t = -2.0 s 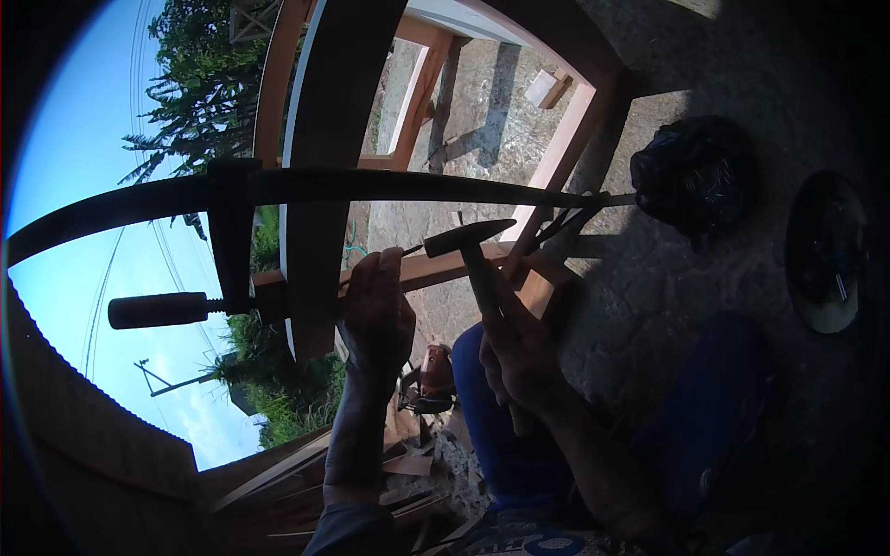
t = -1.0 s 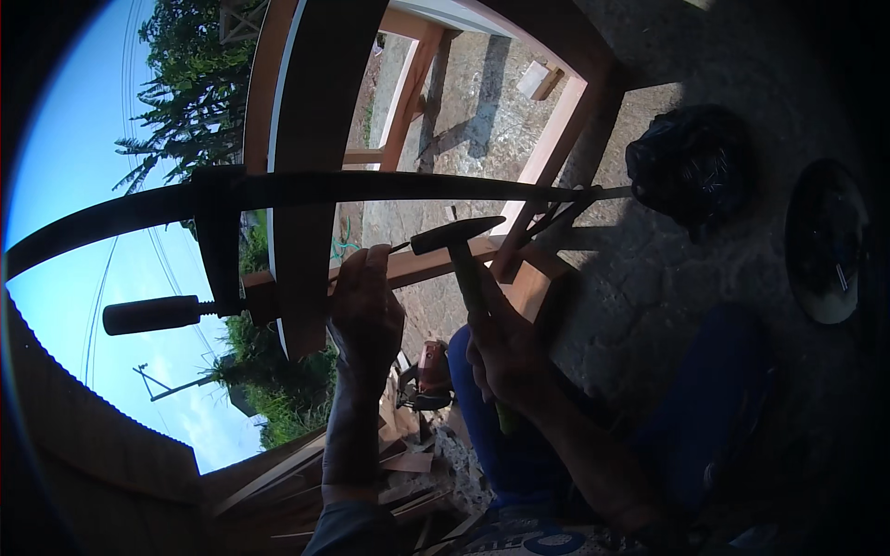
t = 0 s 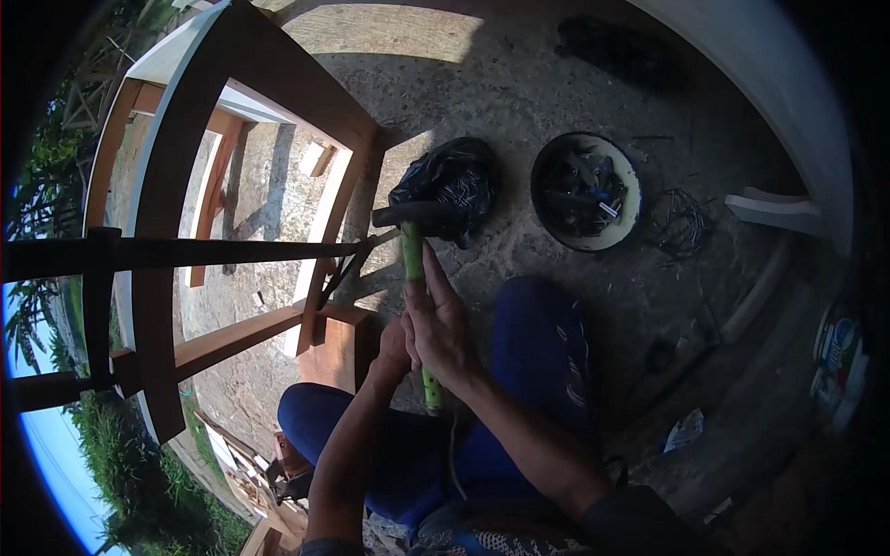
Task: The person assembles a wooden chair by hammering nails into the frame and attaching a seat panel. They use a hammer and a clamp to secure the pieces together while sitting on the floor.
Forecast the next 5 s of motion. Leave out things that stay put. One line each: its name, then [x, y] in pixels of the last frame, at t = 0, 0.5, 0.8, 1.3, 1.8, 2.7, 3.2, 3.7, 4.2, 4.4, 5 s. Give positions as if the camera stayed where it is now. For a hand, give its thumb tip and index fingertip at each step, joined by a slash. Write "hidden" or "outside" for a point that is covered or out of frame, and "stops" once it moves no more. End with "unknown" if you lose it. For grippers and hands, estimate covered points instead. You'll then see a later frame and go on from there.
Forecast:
hammer with green handle: [413, 264] [532, 248] [524, 245] [518, 248] [492, 256] [117, 449] [132, 400] [135, 376] [156, 380] [180, 389] [189, 386]
small nails: hidden hidden hidden hidden [292, 328] [239, 360] [304, 434] [244, 382] [213, 304] [195, 303] [192, 308]
left hand: [436, 325]/[433, 322] [448, 200]/[443, 199] [468, 196]/[463, 197] [465, 208]/[459, 203] [293, 336]/[291, 325] [244, 368]/[242, 357] [305, 438]/[305, 430] [237, 382]/[237, 374] [202, 313]/[202, 292] [188, 314]/[189, 291] [189, 319]/[191, 296]
right hand: [417, 283]/[429, 243] [527, 264]/[533, 234] [519, 262]/[522, 235] [516, 257]/[515, 235] [492, 261]/[491, 265] [138, 458]/[144, 436] [146, 413]/[158, 406] [143, 386]/[154, 374] [158, 393]/[162, 370] [169, 407]/[168, 385] [154, 392]/[192, 391]

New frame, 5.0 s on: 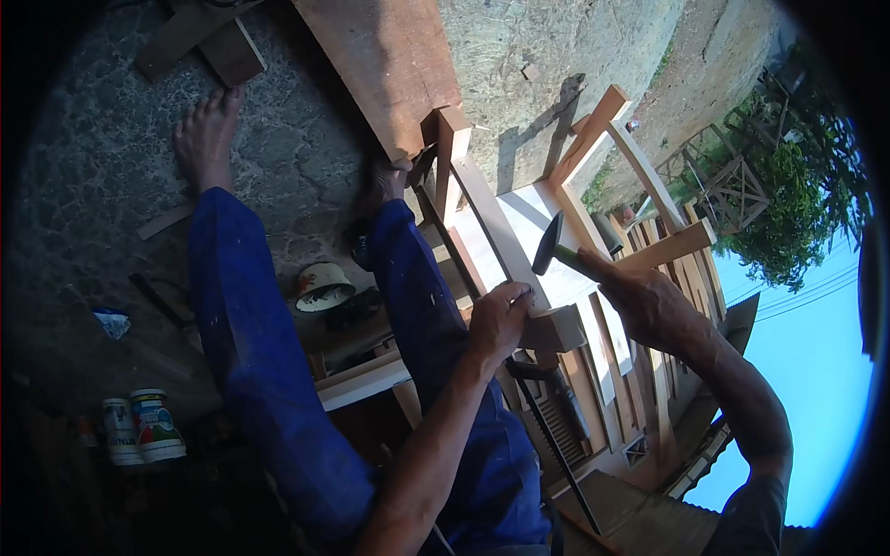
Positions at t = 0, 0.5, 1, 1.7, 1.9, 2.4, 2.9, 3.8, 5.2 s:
hammer with green handle: [576, 261] [565, 263] [563, 255] [566, 258] [556, 254] [552, 265] [551, 202] [560, 154] [554, 279]
left hand: [530, 295]/[527, 292] [529, 295]/[529, 289] [532, 296]/[529, 289] [534, 296]/[529, 294] [534, 290]/[518, 291] [533, 293]/[515, 294] [533, 292]/[514, 295] [559, 329]/[540, 313] [563, 328]/[532, 305]
right hand: [609, 293]/[583, 248] [606, 288]/[572, 252] [604, 277]/[570, 245] [598, 281]/[567, 247] [597, 276]/[563, 242] [586, 263]/[543, 245] [581, 243]/[545, 220] [589, 220]/[555, 188] [585, 265]/[551, 243]

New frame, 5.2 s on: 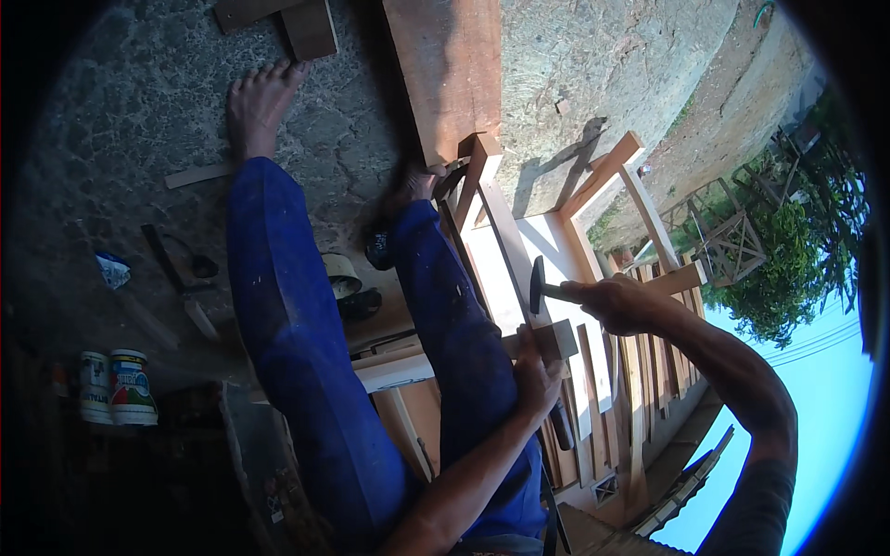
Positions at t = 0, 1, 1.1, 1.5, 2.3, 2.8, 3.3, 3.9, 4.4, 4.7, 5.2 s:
hammer with green handle: [562, 292] [566, 249] [602, 186] [560, 297] [579, 207] [566, 237] [559, 287] [550, 286] [593, 172] [612, 268] [384, 348]
left hand: [562, 342]/[535, 317] [558, 342]/[541, 326] [560, 342]/[539, 324] [562, 345]/[528, 321] [557, 341]/[538, 326] [559, 343]/[531, 323] [556, 342]/[524, 321] [557, 343]/[532, 325] [542, 353]/[522, 347] [448, 298]/[438, 296] [547, 345]/[587, 324]
right hand: [590, 282]/[562, 259] [599, 260]/[575, 232] [597, 268]/[572, 241] [593, 284]/[569, 259] [587, 265]/[565, 233] [587, 272]/[570, 240] [583, 290]/[557, 269] [580, 297]/[555, 271] [596, 213]/[592, 171] [597, 321]/[586, 279] [371, 371]/[386, 347]

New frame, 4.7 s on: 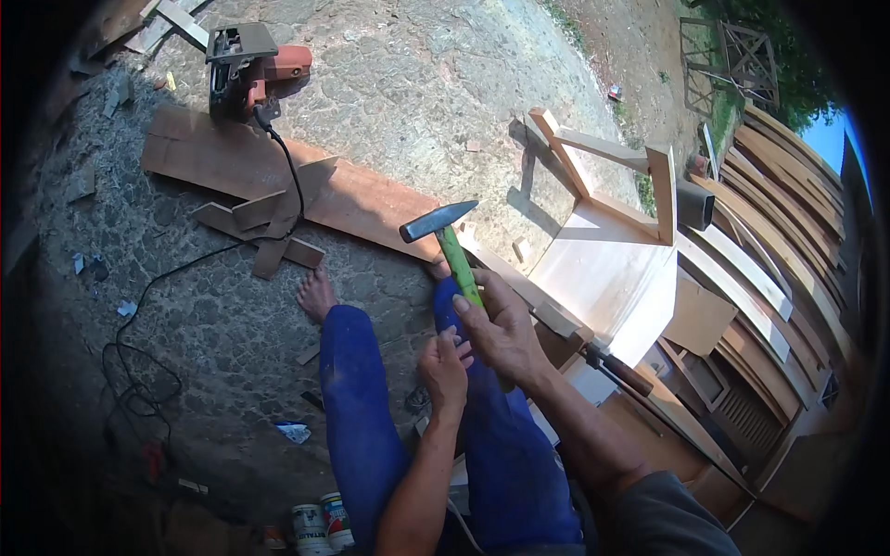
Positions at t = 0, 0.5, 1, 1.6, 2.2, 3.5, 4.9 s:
hammer with green handle: [458, 264] [464, 388] [383, 377] [418, 344] hidden hidden hidden
long metal bar clamp: [605, 370] [605, 370] [605, 370] [605, 370] [585, 364] [586, 349] [571, 348]
left hand: [450, 336]/[454, 337] [540, 325]/[562, 288] [525, 310]/[559, 291] [539, 296]/[559, 283] [564, 318]/[584, 301] [566, 318]/[583, 305] [541, 332]/[571, 326]
right hand: [457, 304]/[458, 281] [459, 407]/[471, 387] [379, 382]/[390, 370] [413, 347]/[417, 342] [662, 346]/[665, 344] [656, 355]/[667, 326] [599, 389]/[583, 369]

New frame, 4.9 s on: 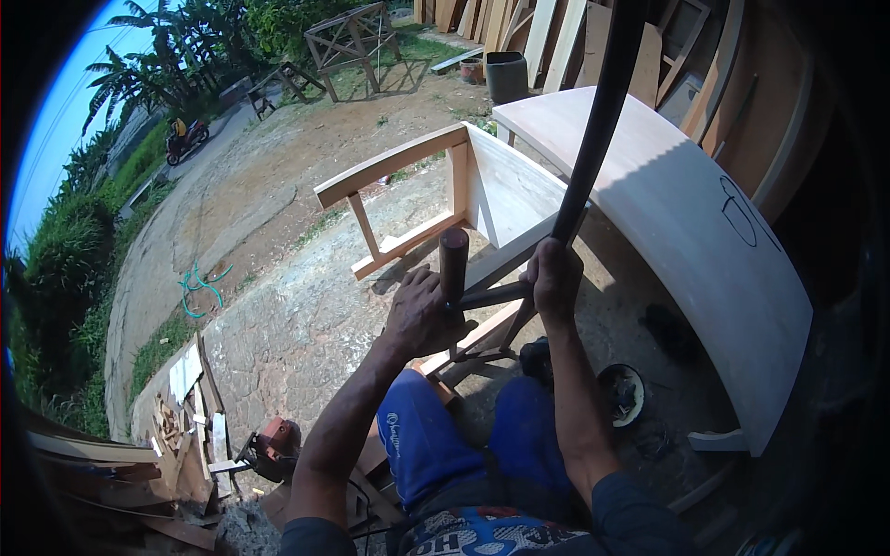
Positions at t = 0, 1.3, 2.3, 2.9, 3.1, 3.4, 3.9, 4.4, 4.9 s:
long metal bar clamp: [549, 264] [139, 350] [312, 445] [340, 399] [347, 373] stops
wooden chair frame with seat panel: [466, 229] [466, 229] [466, 229] [466, 229] [476, 242] [465, 244] [478, 233] [428, 227] [427, 223]
small wooden clamp pad block: hidden hidden [289, 401] [310, 397] stops
left hand: [467, 325]/[456, 288] [46, 321]/[63, 342] [342, 509]/[350, 493] [359, 487]/[374, 476] [355, 455]/[367, 453] [410, 345]/[386, 309] [564, 248]/[543, 236] [507, 215]/[509, 197] [405, 158]/[396, 164]
right hand: [550, 239]/[536, 262] [195, 363]/[180, 337] [465, 403]/[461, 392] [535, 322]/[530, 318] [565, 270]/[566, 267] [574, 270]/[566, 269] [511, 319]/[503, 331] [499, 306]/[500, 308] [504, 248]/[515, 246]

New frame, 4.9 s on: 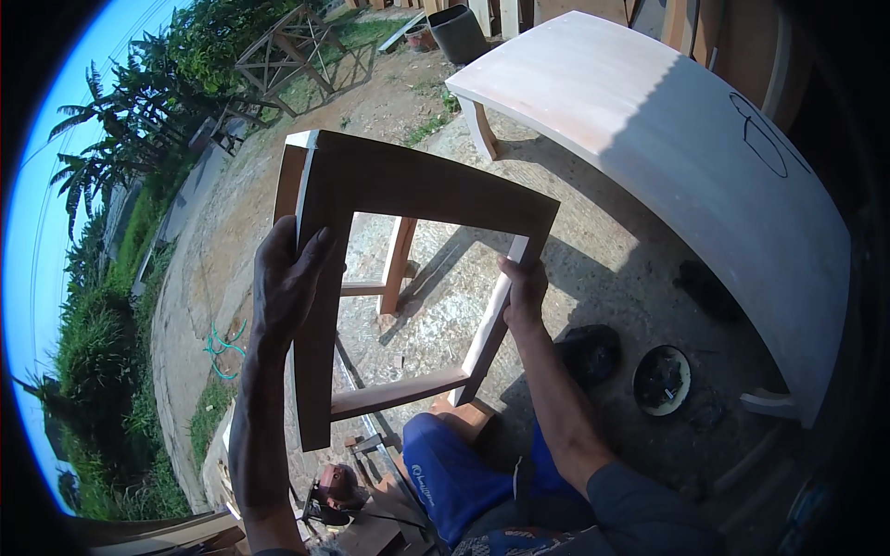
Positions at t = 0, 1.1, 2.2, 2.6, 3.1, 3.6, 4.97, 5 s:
wooden chair frame with seat panel: [403, 264] [447, 241] [459, 243] [463, 247] [473, 254] stops
white cigarette: [669, 393] [669, 393] [669, 393] [669, 393] [669, 393] [675, 402] [595, 414] [596, 415]
left hand: [331, 231]/[327, 235] [359, 337]/[374, 331] [397, 335]/[361, 316] [422, 320]/[395, 289] [562, 235]/[523, 196] [541, 300]/[547, 271] [583, 396]/[583, 388] [584, 397]/[583, 391]
right hand: [503, 260]/[516, 251] [539, 227]/[565, 193] [558, 263]/[570, 226] [616, 320]/[623, 304] [624, 402]/[626, 395] [665, 402]/[666, 398] [589, 401]/[592, 399] [590, 404]/[592, 401]

